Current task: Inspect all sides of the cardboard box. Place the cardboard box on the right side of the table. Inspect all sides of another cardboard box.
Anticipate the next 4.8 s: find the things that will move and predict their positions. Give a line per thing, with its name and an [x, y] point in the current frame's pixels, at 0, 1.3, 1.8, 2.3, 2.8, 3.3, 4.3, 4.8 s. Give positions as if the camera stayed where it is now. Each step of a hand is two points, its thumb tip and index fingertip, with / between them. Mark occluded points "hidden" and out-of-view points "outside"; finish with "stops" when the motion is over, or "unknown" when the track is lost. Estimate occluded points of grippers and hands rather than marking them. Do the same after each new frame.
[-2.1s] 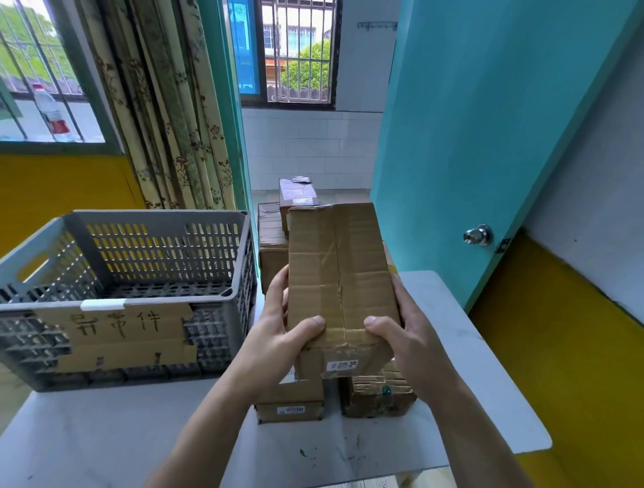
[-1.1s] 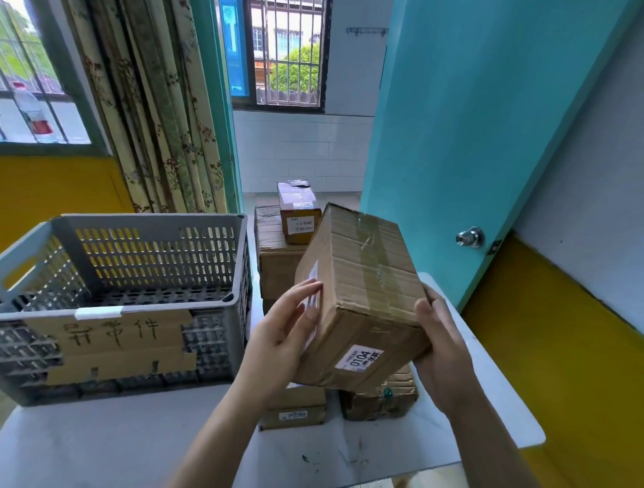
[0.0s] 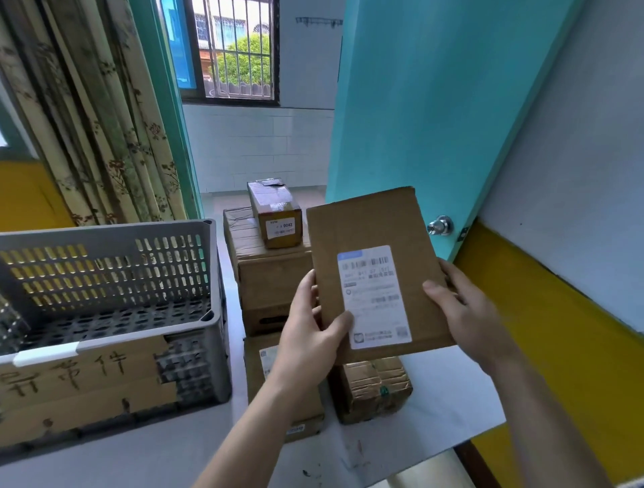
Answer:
brown cardboard box with blue-and-white label: [378, 274] [420, 270] [407, 280] stops
worn cardboard box with green leaf and red text tape: [370, 387] [370, 387] [370, 387] [370, 387] [370, 387] [370, 387] [367, 349] [373, 344]
left hand: [349, 313]/[327, 268] [425, 273]/[407, 257] [420, 272]/[391, 268] [418, 270]/[391, 265] [410, 272]/[387, 265] [398, 267]/[389, 262] [361, 373]/[331, 366] [367, 381]/[349, 366]
right hand: [425, 277]/[425, 261] [447, 256]/[442, 253] [433, 264]/[430, 262] [430, 264]/[426, 262] [434, 257]/[435, 255] [434, 252]/[436, 249] [380, 361]/[387, 356] [387, 365]/[394, 352]

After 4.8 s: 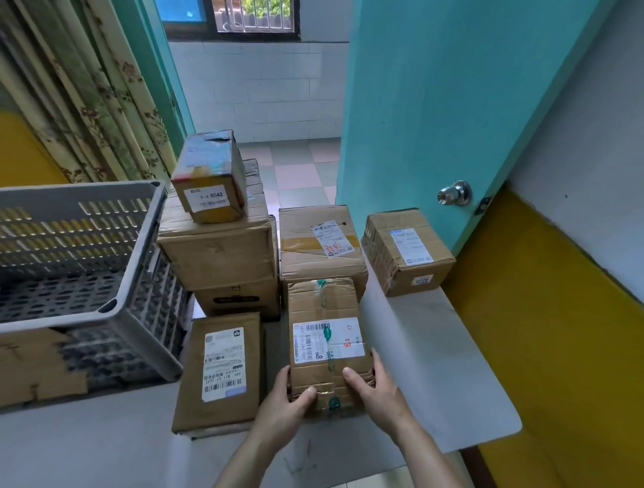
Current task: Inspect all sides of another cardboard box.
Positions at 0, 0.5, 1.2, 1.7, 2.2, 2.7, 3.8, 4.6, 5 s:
worn cardboard box with green leaf and red text tape: [327, 345] [308, 378] [279, 426] [299, 440] [298, 478] outside [287, 465] [280, 454] [282, 446]
left hand: [313, 388]/[300, 364] [286, 432]/[258, 389] outside/[211, 409] [230, 481]/[224, 384] [237, 474]/[228, 376] [220, 425]/[224, 354] [248, 428]/[194, 325] [238, 393]/[239, 328] [252, 413]/[228, 316]
right hand: [345, 369]/[362, 349] [330, 437]/[342, 397] outside/[324, 427] [320, 444]/[338, 389] [329, 410]/[353, 353] [325, 407]/[340, 351] [313, 401]/[336, 350] [285, 398]/[283, 376] [290, 383]/[292, 356]

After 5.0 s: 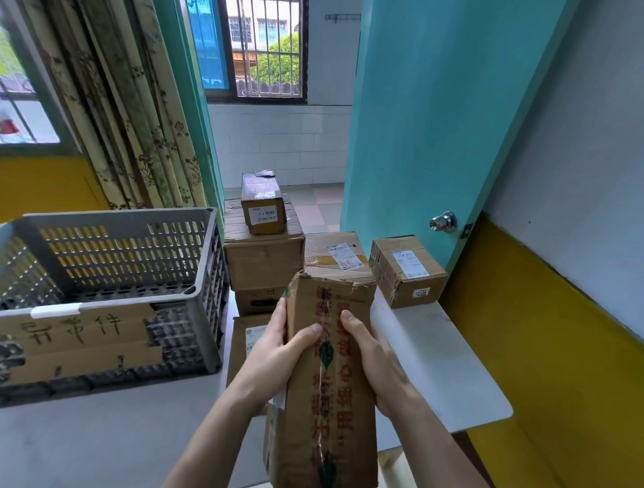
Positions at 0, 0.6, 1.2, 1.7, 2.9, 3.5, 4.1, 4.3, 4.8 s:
worn cardboard box with green leaf and red text tape: [325, 384] [335, 356] [331, 351] [335, 339] [312, 340] [319, 319] [321, 315] [333, 316] [330, 323]
left hand: [321, 324]/[292, 283] [317, 329]/[295, 285] [311, 330]/[295, 301] [318, 342]/[307, 295] [303, 344]/[283, 298] [281, 337]/[267, 295] [310, 339]/[279, 320] [317, 346]/[290, 321] [312, 308]/[290, 293]
right hand: [341, 312]/[334, 312] [351, 312]/[352, 296] [347, 327]/[352, 298] [356, 325]/[357, 299] [344, 336]/[344, 299] [349, 332]/[357, 312] [351, 339]/[365, 309] [358, 320]/[366, 303] [362, 315]/[369, 296]

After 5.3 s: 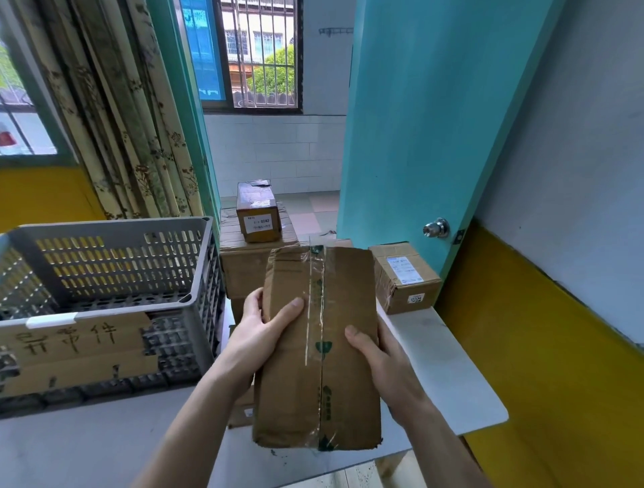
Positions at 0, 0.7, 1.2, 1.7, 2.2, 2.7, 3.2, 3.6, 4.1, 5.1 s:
worn cardboard box with green leaf and red text tape: [319, 348] [320, 365] [315, 376] [327, 367] [335, 378] [333, 370] [330, 354] [341, 331] [329, 318] [322, 307]
left hand: [301, 298]/[277, 285] [299, 285]/[285, 280] [295, 286]/[289, 287] [314, 297]/[286, 280] [323, 297]/[311, 288] [333, 313]/[288, 285] [305, 295]/[291, 290] [327, 325]/[296, 283] [311, 307]/[289, 295] [316, 342]/[293, 286]
right hand: [346, 326]/[351, 304] [353, 305]/[352, 287] [349, 295]/[357, 279] [336, 306]/[364, 281] [354, 296]/[357, 288] [354, 290]/[353, 288] [345, 316]/[346, 296] [366, 295]/[356, 291] [349, 321]/[348, 287] [340, 321]/[347, 296]

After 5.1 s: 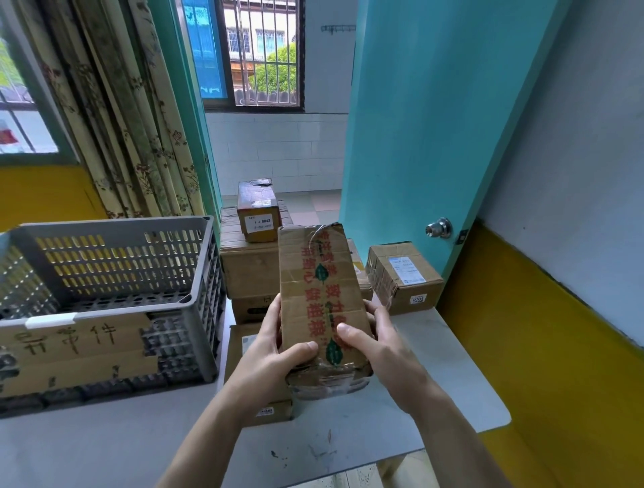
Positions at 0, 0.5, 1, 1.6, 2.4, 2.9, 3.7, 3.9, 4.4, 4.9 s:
worn cardboard box with green leaf and red text tape: [322, 310] [311, 296] [323, 292] [330, 287] [334, 304] [346, 304] [348, 289] [348, 282] [336, 306] [337, 312]
left hand: [317, 346]/[293, 288] [311, 324]/[285, 286] [299, 318]/[284, 294] [302, 317]/[281, 287] [315, 333]/[297, 290] [324, 335]/[295, 279] [318, 319]/[294, 271] [330, 329]/[299, 280] [306, 327]/[287, 274] [303, 319]/[286, 298]
right hand: [341, 325]/[348, 298] [328, 327]/[331, 288] [355, 313]/[363, 288] [363, 311]/[380, 282] [369, 319]/[380, 284] [378, 314]/[385, 283] [379, 309]/[391, 274] [393, 306]/[396, 267] [374, 309]/[385, 285] [363, 310]/[389, 277]

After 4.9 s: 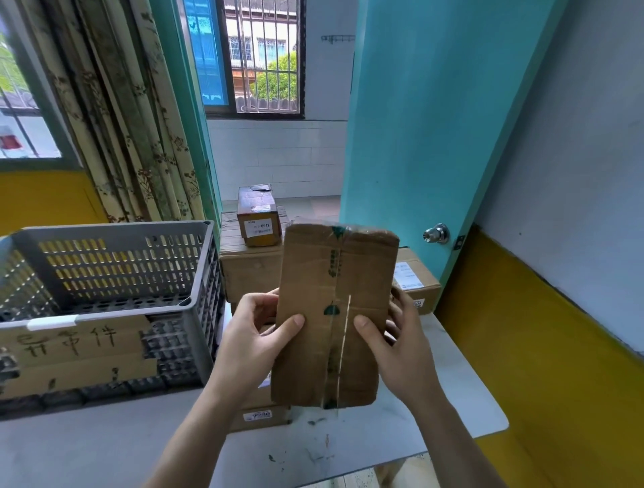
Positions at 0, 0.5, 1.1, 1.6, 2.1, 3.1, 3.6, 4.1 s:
worn cardboard box with green leaf and red text tape: [333, 315] [323, 290] [328, 286] [337, 297] [346, 302] [360, 303] [363, 307] [381, 276]
left hand: [300, 321]/[283, 300] [300, 317]/[277, 272] [296, 332]/[285, 277] [313, 325]/[296, 279] [325, 323]/[308, 286] [332, 300]/[314, 308] [336, 296]/[314, 308] [366, 312]/[333, 265]
right hand: [358, 313]/[384, 280] [356, 315]/[373, 281] [362, 337]/[378, 284] [371, 319]/[384, 283] [372, 317]/[399, 278] [388, 298]/[405, 292] [386, 302]/[408, 298] [390, 316]/[413, 273]

